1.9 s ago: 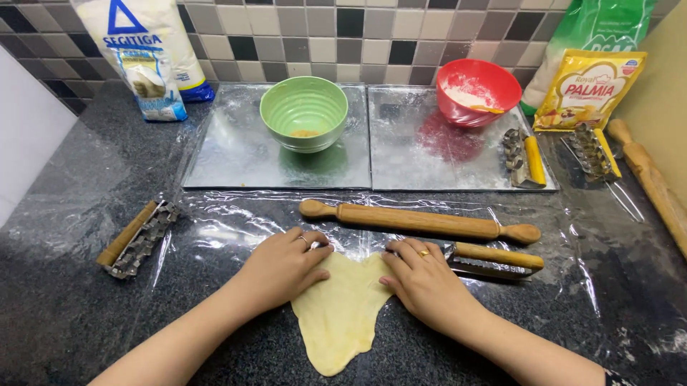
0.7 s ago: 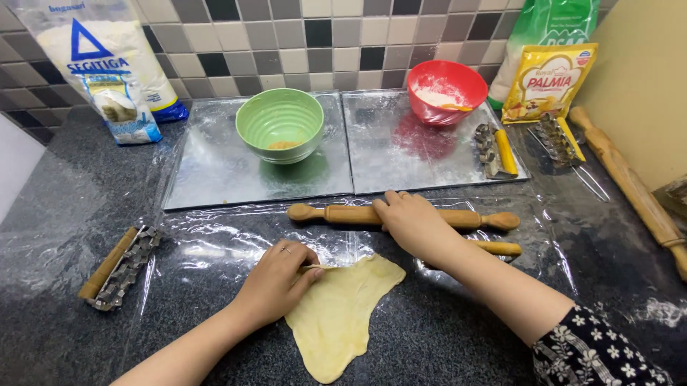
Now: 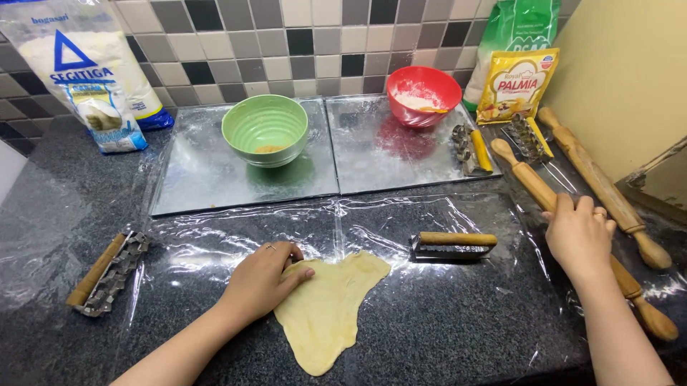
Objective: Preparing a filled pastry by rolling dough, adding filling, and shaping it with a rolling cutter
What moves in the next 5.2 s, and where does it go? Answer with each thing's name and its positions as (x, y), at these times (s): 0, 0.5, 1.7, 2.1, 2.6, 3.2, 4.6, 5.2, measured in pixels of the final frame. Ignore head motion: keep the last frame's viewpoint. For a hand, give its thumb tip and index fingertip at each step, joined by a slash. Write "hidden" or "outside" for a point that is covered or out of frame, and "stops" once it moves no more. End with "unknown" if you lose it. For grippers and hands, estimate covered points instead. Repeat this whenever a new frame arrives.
metal pastry cutter with wooden handle: (454, 246) (454, 246) (454, 246) (454, 246) (454, 246) (441, 241) (425, 232) (425, 232)
left hand: (312, 272)/(298, 263) (313, 278)/(303, 274) (295, 265)/(295, 243) (330, 337)/(324, 257) (318, 331)/(307, 245) (321, 330)/(319, 250) (360, 360)/(362, 274) (378, 330)/(377, 255)
right hand: (546, 213)/(563, 201) (401, 250)/(396, 220) (367, 266)/(360, 253) (344, 311)/(337, 255) (348, 317)/(345, 246) (414, 250)/(408, 217) (375, 336)/(376, 268) (391, 335)/(387, 278)

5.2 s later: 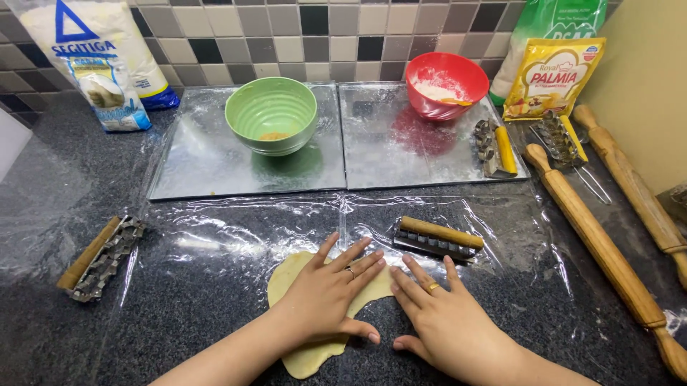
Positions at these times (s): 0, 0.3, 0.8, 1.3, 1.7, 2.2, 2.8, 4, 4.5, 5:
metal pastry cutter with wooden handle: (438, 238) (438, 238) (421, 261) (420, 273) (424, 272) (424, 270) (424, 272) (433, 266) (432, 263) (447, 242)
left hand: (378, 342)/(383, 259) (371, 339)/(380, 249) (365, 335)/(367, 276) stops
right hand: (393, 345)/(392, 283) (393, 308)/(382, 268) (419, 269)/(408, 255) (416, 278)/(406, 269) (420, 277)/(408, 269) (422, 275)/(410, 266) (420, 276)/(408, 267) (385, 265)/(407, 272) (385, 262)/(404, 268) (422, 221)/(441, 241)

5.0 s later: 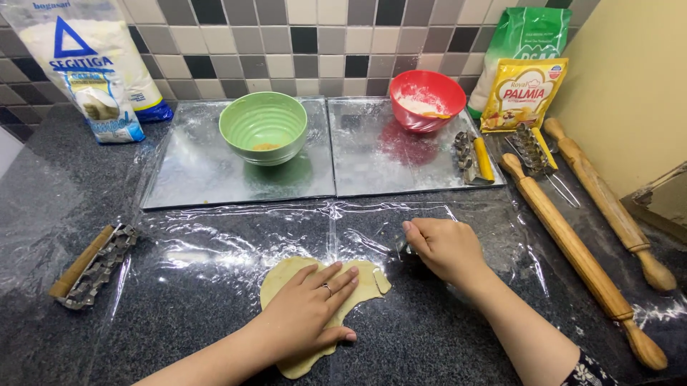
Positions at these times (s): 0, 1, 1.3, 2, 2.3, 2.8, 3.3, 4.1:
left hand: (356, 339)/(356, 279) (356, 340)/(358, 278) (356, 339)/(357, 278) (358, 331)/(357, 277) (384, 302)/(377, 280) (379, 282)/(377, 278) (380, 270)/(379, 270) (379, 272)/(374, 283)
right hand: (407, 226)/(425, 245) (387, 270)/(379, 272) (385, 272)/(374, 268) (381, 276)/(383, 275) (387, 278)/(389, 278) (392, 278)/(389, 278) (385, 279)/(384, 274) (382, 277)/(380, 276)

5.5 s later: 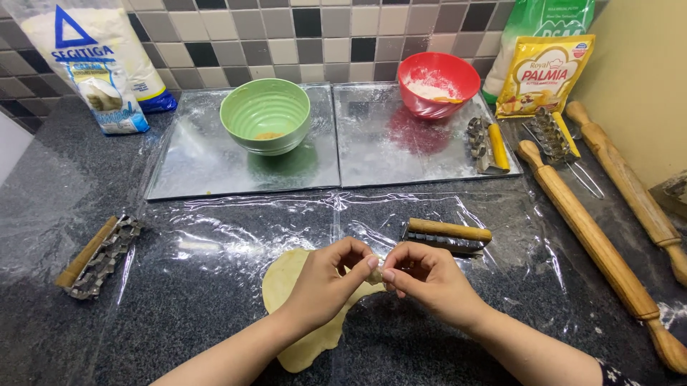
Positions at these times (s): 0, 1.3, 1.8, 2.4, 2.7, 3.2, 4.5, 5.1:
small cut piece of dough: (375, 274) (370, 272) (374, 264) (374, 268) (373, 272) (378, 266) (366, 253) (316, 224)
left hand: (376, 260)/(374, 266) (369, 259)/(369, 264) (384, 267)/(373, 270) (376, 259)/(371, 265) (373, 262)/(372, 261) (377, 263)/(380, 243) (368, 248)/(367, 255) (319, 230)/(317, 237)
right hand: (383, 274)/(385, 275) (385, 264)/(384, 267) (380, 269)/(378, 272) (385, 265)/(385, 269) (380, 270)/(372, 265) (381, 267)/(381, 272) (380, 268)/(388, 268) (379, 269)/(398, 267)

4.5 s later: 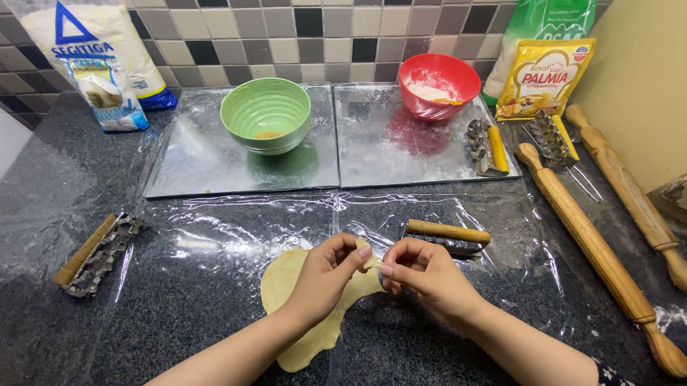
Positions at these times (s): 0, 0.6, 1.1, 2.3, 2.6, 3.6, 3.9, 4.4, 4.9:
small cut piece of dough: (366, 254) (317, 224) (299, 232) (316, 216) (328, 208) (307, 234) (306, 234) (305, 237) (312, 234)
small metal cutter mold: (381, 276) (379, 275) (385, 260) hidden hidden hidden hidden hidden hidden
left hand: (368, 249)/(367, 257) (319, 231)/(318, 237) (298, 240)/(298, 237) (313, 230)/(318, 210) (309, 224)/(310, 198) (305, 238)/(297, 222) (306, 240)/(298, 225) (305, 241)/(304, 231) (304, 227)/(314, 228)
right hand: (380, 269)/(388, 269) (379, 270)/(398, 269) (391, 259)/(392, 259) (320, 226)/(316, 223) (323, 214)/(325, 212) (312, 238)/(309, 227) (311, 238)/(306, 231) (308, 235)/(301, 240) (323, 230)/(321, 223)

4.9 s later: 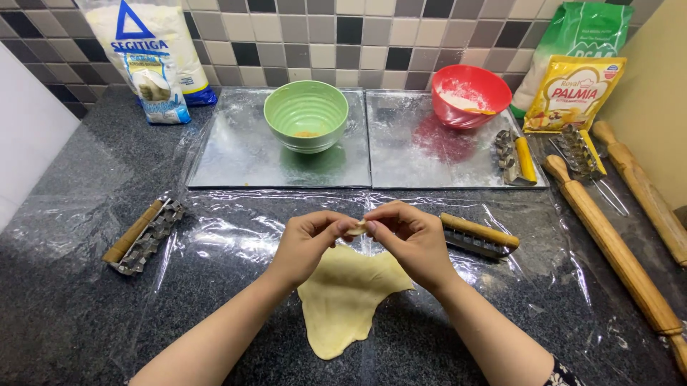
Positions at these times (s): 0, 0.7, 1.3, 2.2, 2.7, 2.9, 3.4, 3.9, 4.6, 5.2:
left hand: (350, 221)/(358, 223) (359, 237)/(358, 228) (367, 247)/(365, 230) (356, 230)/(353, 222) (354, 229)/(353, 221) (356, 229)/(353, 224) (358, 231)/(360, 225) (350, 224)/(359, 218) (352, 220)/(358, 224) (353, 233)/(355, 211)

